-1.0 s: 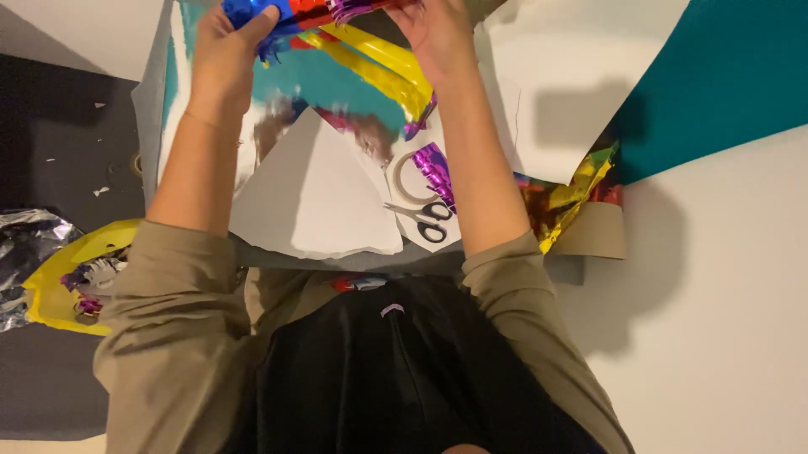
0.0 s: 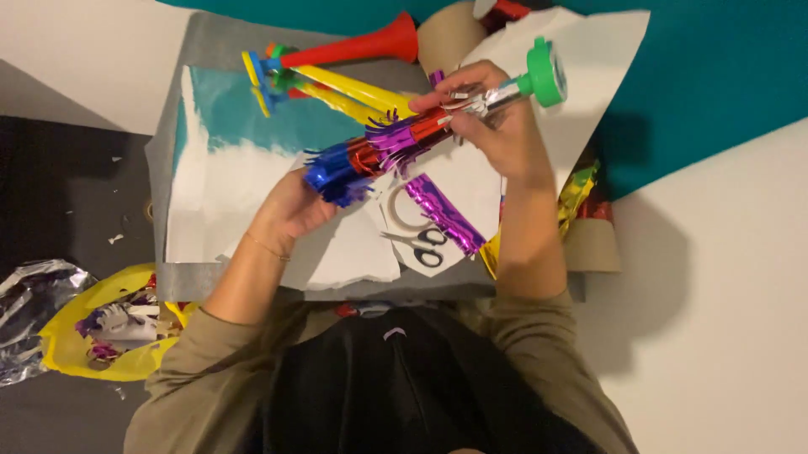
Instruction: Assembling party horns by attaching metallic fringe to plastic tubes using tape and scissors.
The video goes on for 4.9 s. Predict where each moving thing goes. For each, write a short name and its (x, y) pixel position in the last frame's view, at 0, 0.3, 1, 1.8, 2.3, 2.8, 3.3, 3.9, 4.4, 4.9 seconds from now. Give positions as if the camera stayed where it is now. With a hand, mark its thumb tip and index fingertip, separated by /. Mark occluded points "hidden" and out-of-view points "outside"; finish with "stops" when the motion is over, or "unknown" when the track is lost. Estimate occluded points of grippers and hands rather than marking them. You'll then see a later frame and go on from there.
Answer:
fringed party horn with green mouthpiece: (423, 130) (419, 158) (403, 163) (340, 67) (316, 30) (308, 21) stops
red plastic horn with blue and yellow mouthpiece: (343, 52) (343, 52) (343, 52) (343, 52) (343, 52) (341, 50) (622, 77) (704, 128) (705, 133) (449, 244)
curled brown cardboard sheet: (448, 35) (448, 35) (448, 35) (448, 35) (448, 35) (448, 35) (448, 35) (460, 77) (427, 129) (372, 217)
large white paper sheet: (574, 88) (574, 88) (574, 88) (574, 88) (574, 88) (574, 88) (574, 88) (608, 122) (565, 128) (501, 121)
left hand: (333, 161)/(361, 151) (351, 174)/(394, 182) (352, 168)/(392, 174) (191, 83)/(217, 73) (230, 97)/(225, 83) (236, 101)/(234, 89) (275, 68)/(288, 72) (453, 29)/(447, 13) outside (403, 290)/(414, 269)
right hand: (450, 118)/(440, 94) (430, 147)/(423, 119) (396, 153)/(396, 134) unknown

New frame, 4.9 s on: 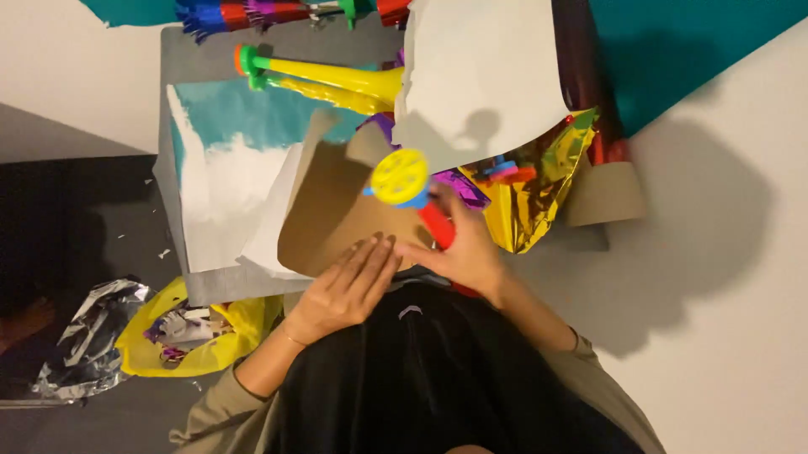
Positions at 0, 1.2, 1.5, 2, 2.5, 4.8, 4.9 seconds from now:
red plastic horn with blue and yellow mouthpiece: (432, 221) (530, 177) (624, 159) (568, 95) hidden hidden outside
curled brown cardboard sheet: (347, 208) (266, 187) (223, 233) (243, 245) (234, 243) hidden (575, 26)
long brown cardboard cone: hidden hidden hidden hidden (515, 93) hidden (464, 43)
large white paper sheet: (480, 76) (480, 76) (480, 76) (462, 85) (573, 82) (489, 106) (489, 106)
left hand: (392, 274)/(400, 252) (240, 183)/(246, 171) (209, 206)/(219, 170) (210, 225)/(231, 193) (192, 216)/(237, 191) unknown
right hand: (391, 256)/(423, 192) (553, 173)/(541, 148) (602, 140)/(610, 126) (525, 29)/(534, 31) (458, 224)/(462, 214) unknown

